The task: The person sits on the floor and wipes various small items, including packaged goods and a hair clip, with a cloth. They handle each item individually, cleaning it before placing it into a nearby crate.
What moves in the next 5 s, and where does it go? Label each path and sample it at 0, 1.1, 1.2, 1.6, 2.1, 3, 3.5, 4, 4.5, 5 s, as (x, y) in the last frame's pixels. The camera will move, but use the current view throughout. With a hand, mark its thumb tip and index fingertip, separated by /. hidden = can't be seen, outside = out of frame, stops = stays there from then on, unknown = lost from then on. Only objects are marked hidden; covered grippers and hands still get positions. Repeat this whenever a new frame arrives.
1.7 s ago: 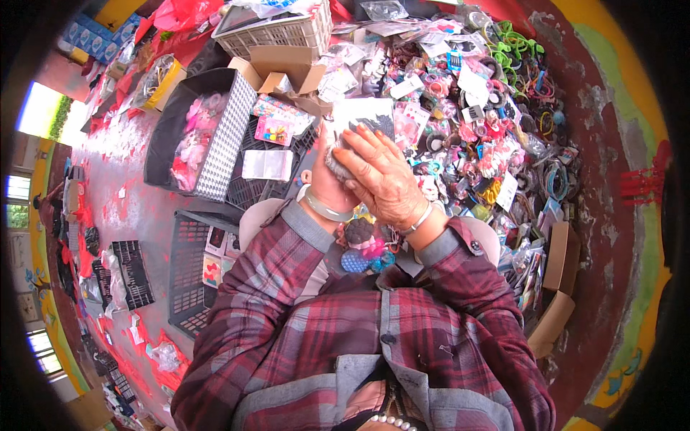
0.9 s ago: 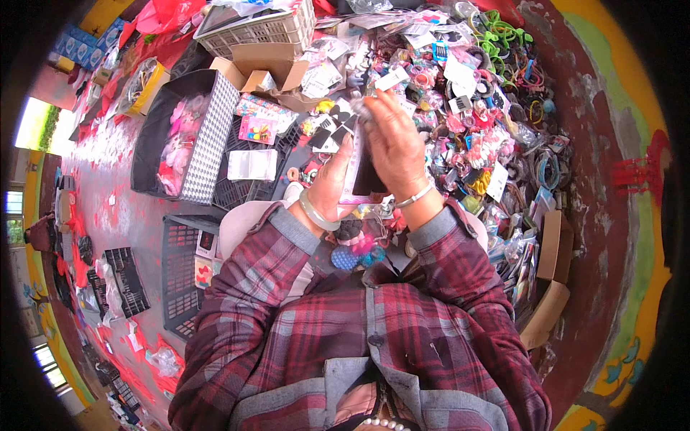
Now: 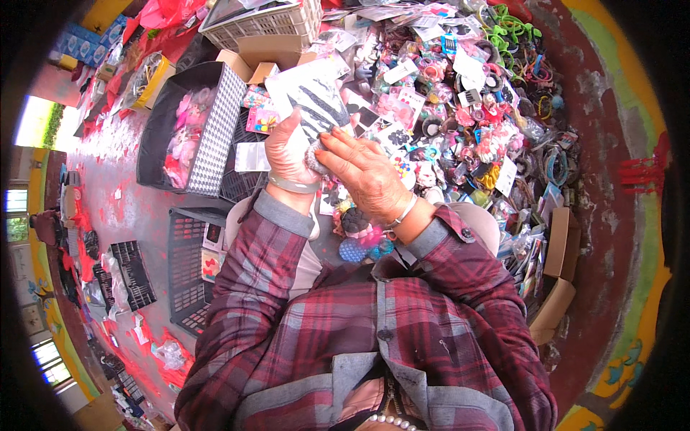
grey cleaning cloth: (318, 159) (406, 126) (405, 128) (398, 121) (351, 129) (381, 112) (354, 119) (338, 148) (355, 139) (384, 134)
pink-edged packet with black pad: (312, 102) (361, 127) (359, 126) (373, 126) (366, 114) (371, 146) (357, 144) (324, 112) (314, 111) (291, 113)
left hand: (293, 108)/(321, 80) (338, 115)/(354, 104) (336, 114)/(345, 103) (352, 123)/(336, 103) (323, 120)/(366, 110) (374, 146)/(385, 121) (335, 117)/(362, 113) (286, 104)/(319, 87) (279, 102)/(308, 84) (249, 111)/(276, 86)
right hand: (346, 171)/(324, 151) (422, 101)/(403, 96) (419, 103)/(397, 98) (389, 122)/(391, 105) (357, 148)/(359, 113) (387, 113)/(386, 100) (361, 134)/(360, 111) (351, 155)/(344, 132) (374, 144)/(367, 122) (395, 122)/(396, 101)

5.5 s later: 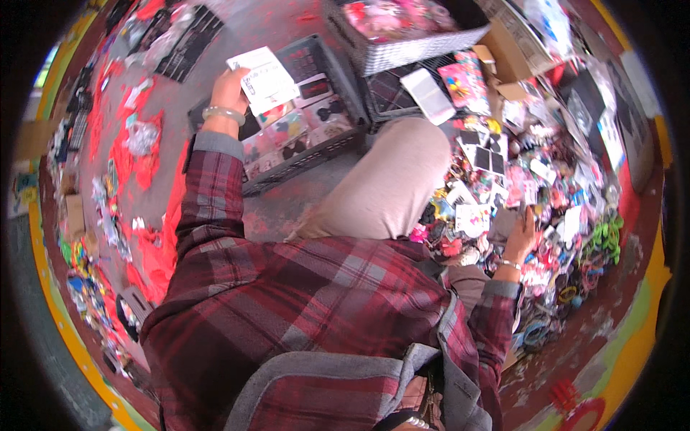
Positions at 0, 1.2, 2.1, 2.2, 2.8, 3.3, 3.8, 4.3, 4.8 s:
grey cleaning cloth: (503, 225) (467, 267) (467, 252) (463, 256) (547, 268) (550, 285) (552, 310) (549, 300) (559, 224)
pink-edged packet with black pad: (263, 80) (277, 114) (271, 125) (271, 123) (343, 100) stops
packet with colourful pom-pom clips: hidden hidden hidden hidden hidden (484, 222) (471, 211) (528, 230) (593, 235)
left hand: (249, 66)/(254, 61) (280, 114)/(278, 113) (268, 134)/(265, 135) (261, 134)/(257, 136) (327, 20)/(332, 16) (490, 209)/(491, 198) (456, 228)/(478, 206) (513, 232)/(523, 226) (569, 178)/(576, 219)
right hand: (521, 219)/(528, 208) (482, 238)/(484, 230) (481, 238)/(484, 231) (481, 232)/(483, 225) (567, 271)/(564, 251) (559, 296)/(560, 282) (559, 316)/(563, 301) (559, 309)/(561, 295) (530, 243)/(559, 232)

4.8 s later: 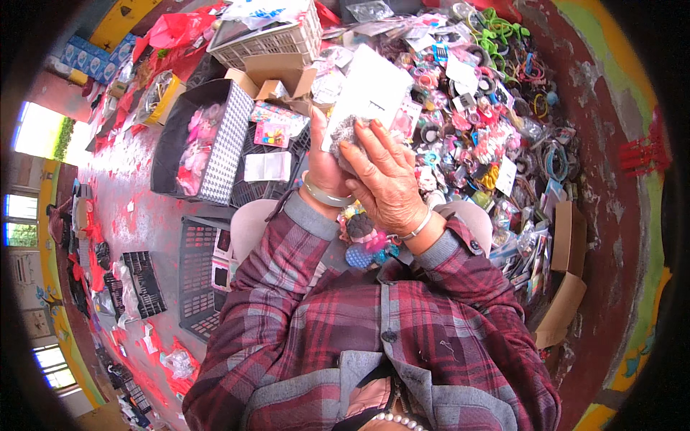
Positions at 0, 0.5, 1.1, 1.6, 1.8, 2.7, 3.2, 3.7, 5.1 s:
grey cleaning cloth: (345, 142) (356, 108) (342, 95) (318, 122) (351, 96) (367, 116) (396, 162) (390, 147) (348, 104)
packet with colourful pom-pom clips: (369, 97) (341, 112) (350, 150) (344, 139) (345, 137) (347, 174) (353, 136) (327, 121) (350, 139)
left hand: (305, 112)/(367, 107) (301, 118)/(347, 100) (338, 119)/(370, 110) (321, 115)/(353, 99) (324, 111)/(356, 99) (335, 115)/(366, 129) (298, 107)/(323, 113) (306, 109)/(324, 91) (327, 110)/(362, 100)
right hand: (355, 182)/(346, 149) (368, 119)/(357, 100) (355, 113)/(345, 95) (337, 141)/(322, 123) (362, 112)/(354, 92) (376, 119)/(367, 111) (371, 137)/(371, 144) (384, 116)/(380, 125) (356, 120)/(354, 97)

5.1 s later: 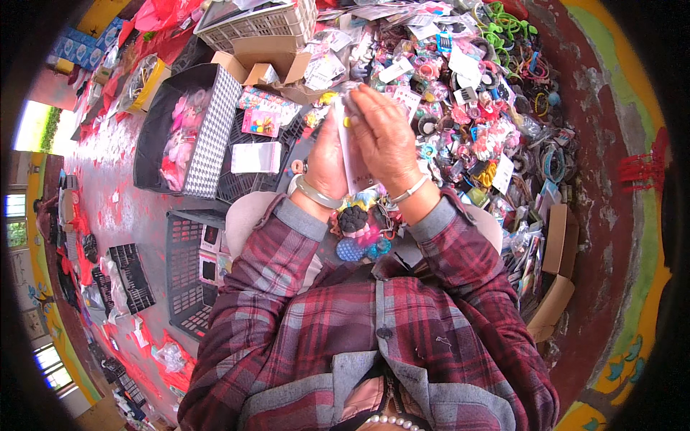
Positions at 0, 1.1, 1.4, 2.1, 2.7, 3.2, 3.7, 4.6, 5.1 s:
grey cleaning cloth: (351, 101) (331, 125) (359, 98) (387, 143) (408, 180) (412, 216) (410, 198) (416, 210) (415, 215)
packet with colourful pom-pom clips: (355, 145) (351, 112) (348, 138) (303, 110) (348, 128) (357, 186) (185, 205) (251, 277) (264, 275)
left hand: (327, 108)/(368, 97) (309, 115)/(345, 102) (338, 118)/(365, 104) (261, 96)/(290, 72) (309, 100)/(347, 89) (344, 173)/(349, 153) (160, 225)/(169, 213) (241, 286)/(241, 285) (248, 286)/(244, 284)
right hand: (359, 120)/(359, 94) (345, 146)/(337, 115) (370, 117)/(368, 88) (391, 133)/(378, 108) (384, 137)/(377, 145) (387, 190)/(393, 187) (404, 153)/(395, 157) (400, 167)/(402, 176) (394, 174)/(396, 181)

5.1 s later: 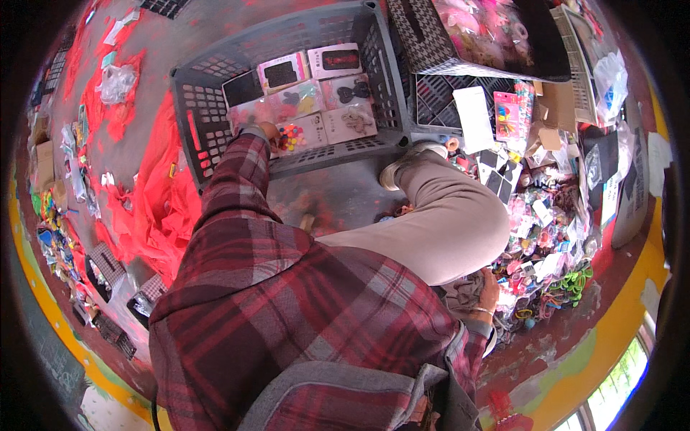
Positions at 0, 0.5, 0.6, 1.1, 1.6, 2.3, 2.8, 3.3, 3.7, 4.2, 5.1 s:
grey cleaning cloth: (464, 293) (459, 293) (460, 293) (454, 295) (466, 293) (501, 306) (516, 307) (553, 280) (549, 195) (550, 197) (551, 240)
left hand: (274, 124)/(272, 117) (292, 135)/(288, 130) (294, 140)/(294, 134) (300, 101)/(294, 81) (298, 91)/(294, 74) (502, 144)/(514, 135) (543, 297)/(540, 287) (568, 288)/(566, 269) (565, 184)/(570, 175) (563, 177)/(560, 171) (569, 225)/(571, 222)
right hand: (491, 268)/(482, 265) (486, 271)/(478, 267) (487, 270)/(478, 265) (479, 276)/(473, 273) (503, 283)/(495, 277) (525, 302)/(525, 296) (538, 313)/(538, 307) (566, 286)/(572, 266) (495, 206)/(495, 197) (422, 177)/(423, 172) (476, 225)/(477, 222)

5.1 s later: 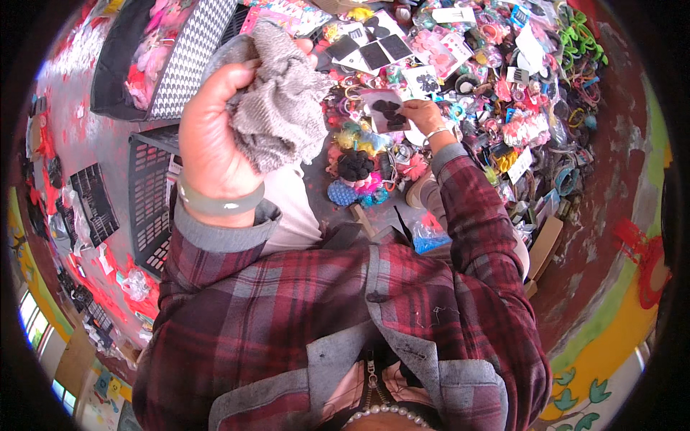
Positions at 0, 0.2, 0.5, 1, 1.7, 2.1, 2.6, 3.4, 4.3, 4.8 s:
grey cleaning cloth: (275, 99) (317, 102) (358, 103) (356, 84) (360, 59) (370, 58) (359, 68) (332, 77) (320, 27) (323, 26)
packet with black bow: (386, 111) (426, 109) (444, 98) (419, 79) (432, 48) (449, 58) (449, 60) (405, 119) stops
packet with pink bows: (440, 50) (440, 50) (440, 50) (440, 50) (450, 43) (442, 42) (440, 45) (389, 109) stops
white packet with two black pads: (385, 52) (385, 52) (385, 52) (385, 52) (385, 52) (385, 52) (385, 52) (385, 52) (365, 60) (374, 32)
left hand: (236, 70)/(284, 34) (293, 66)/(336, 42) (333, 70)/(375, 51) (334, 56)/(368, 48) (337, 38)/(364, 36) (346, 35)/(370, 36) (335, 46)/(364, 46) (302, 55)/(339, 45) (297, 19)/(324, 14) (297, 15)/(325, 18)
right hand: (400, 111)/(401, 107) (433, 113)/(433, 111) (443, 105)/(445, 107) (427, 92)/(427, 94) (441, 61)/(443, 51) (453, 65)/(466, 55) (448, 58)/(454, 51) (404, 80)/(410, 70) (383, 54)/(378, 44) (388, 42)/(396, 39)

